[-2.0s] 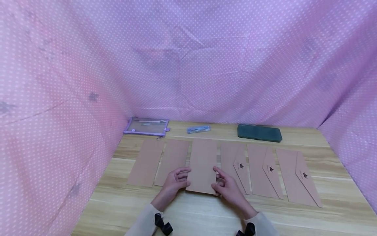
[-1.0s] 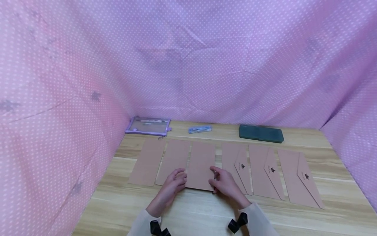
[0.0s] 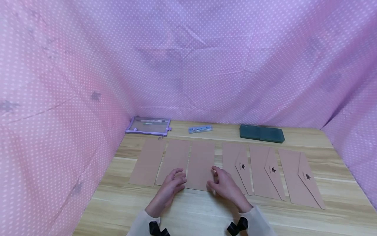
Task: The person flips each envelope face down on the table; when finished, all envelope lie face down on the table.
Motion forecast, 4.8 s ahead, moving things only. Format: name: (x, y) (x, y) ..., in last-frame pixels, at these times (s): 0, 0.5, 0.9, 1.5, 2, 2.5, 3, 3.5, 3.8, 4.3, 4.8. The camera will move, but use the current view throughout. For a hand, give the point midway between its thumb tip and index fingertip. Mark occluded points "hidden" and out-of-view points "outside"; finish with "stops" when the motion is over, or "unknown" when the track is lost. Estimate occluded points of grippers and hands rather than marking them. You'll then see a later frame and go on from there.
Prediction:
left hand: (182, 176) (180, 169) (197, 163) (218, 163) (222, 162) (223, 161) (217, 160) (218, 159) (219, 158) (220, 156) (221, 155)
right hand: (209, 177) (213, 175) (230, 168) (249, 165) (246, 171) (245, 177) (245, 177) (246, 177) (245, 175) (241, 166) (239, 163)

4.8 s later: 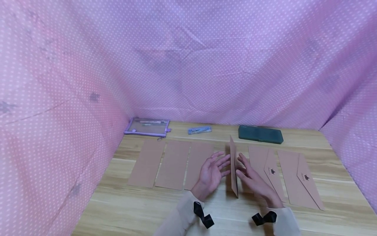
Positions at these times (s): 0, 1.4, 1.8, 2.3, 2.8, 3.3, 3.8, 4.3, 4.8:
brown kraft envelope: (233, 167) (243, 169) (245, 171) (248, 166) (246, 162) (242, 160) (237, 161) (233, 167) (231, 168)
left hand: (220, 155) (229, 165) (230, 168) (228, 170) (231, 174) (230, 177) (225, 177) (222, 182) (216, 179)
right hand: (238, 163) (245, 163) (247, 166) (252, 163) (252, 159) (250, 158) (249, 170) (246, 177) (243, 181)

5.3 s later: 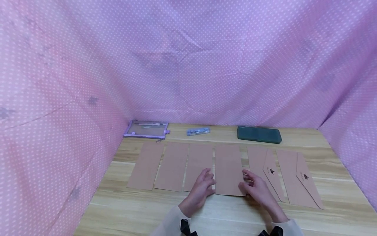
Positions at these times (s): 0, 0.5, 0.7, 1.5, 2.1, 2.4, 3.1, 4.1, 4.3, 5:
left hand: (212, 177) (212, 177) (211, 176) (233, 170) (249, 167) (253, 168) (248, 165) (252, 163) (253, 162) (260, 166)
right hand: (242, 179) (241, 179) (242, 179) (272, 172) (277, 175) (275, 179) (274, 179) (266, 173) (265, 172) (271, 171)

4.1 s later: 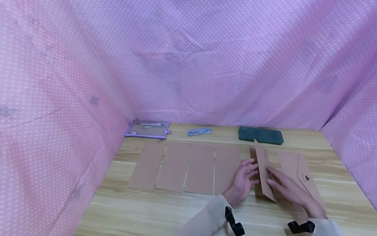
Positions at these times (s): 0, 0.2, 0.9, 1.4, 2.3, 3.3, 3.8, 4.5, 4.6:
brown kraft envelope: (263, 171) (264, 170) (266, 171) (271, 173) (275, 176) (275, 173) (267, 172) (262, 174) (261, 174)
left hand: (254, 164) (255, 163) (262, 167) (264, 175) (262, 179) (265, 192) (259, 190) (255, 188) (255, 188)
right hand: (268, 174) (267, 173) (273, 172) (283, 173) (286, 178) (286, 180) (283, 189) (279, 191) (278, 191)

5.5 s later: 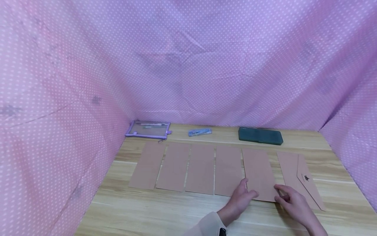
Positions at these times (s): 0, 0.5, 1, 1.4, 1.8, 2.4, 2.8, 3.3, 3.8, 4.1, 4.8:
left hand: (254, 188) (256, 185) (270, 181) (284, 180) (291, 180) (297, 183) (288, 178) (287, 176) (288, 174) (290, 172) (294, 173)
right hand: (276, 195) (300, 194) (320, 196) (320, 197) (319, 197) (318, 197) (317, 196) (319, 196) (312, 193) (310, 189) (312, 184)

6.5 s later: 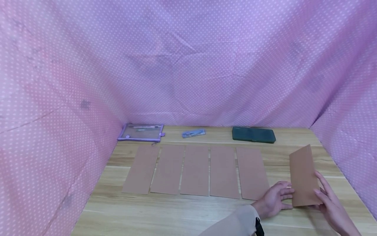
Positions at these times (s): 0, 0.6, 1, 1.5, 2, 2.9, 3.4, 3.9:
brown kraft envelope: (305, 178) (307, 179) (307, 180) (303, 176) (300, 176) (287, 178) (284, 176) (284, 176)
left hand: (292, 187) (292, 192) (293, 195) (295, 197) (293, 197) (287, 192) stops
right hand: (319, 183) (323, 189) stops

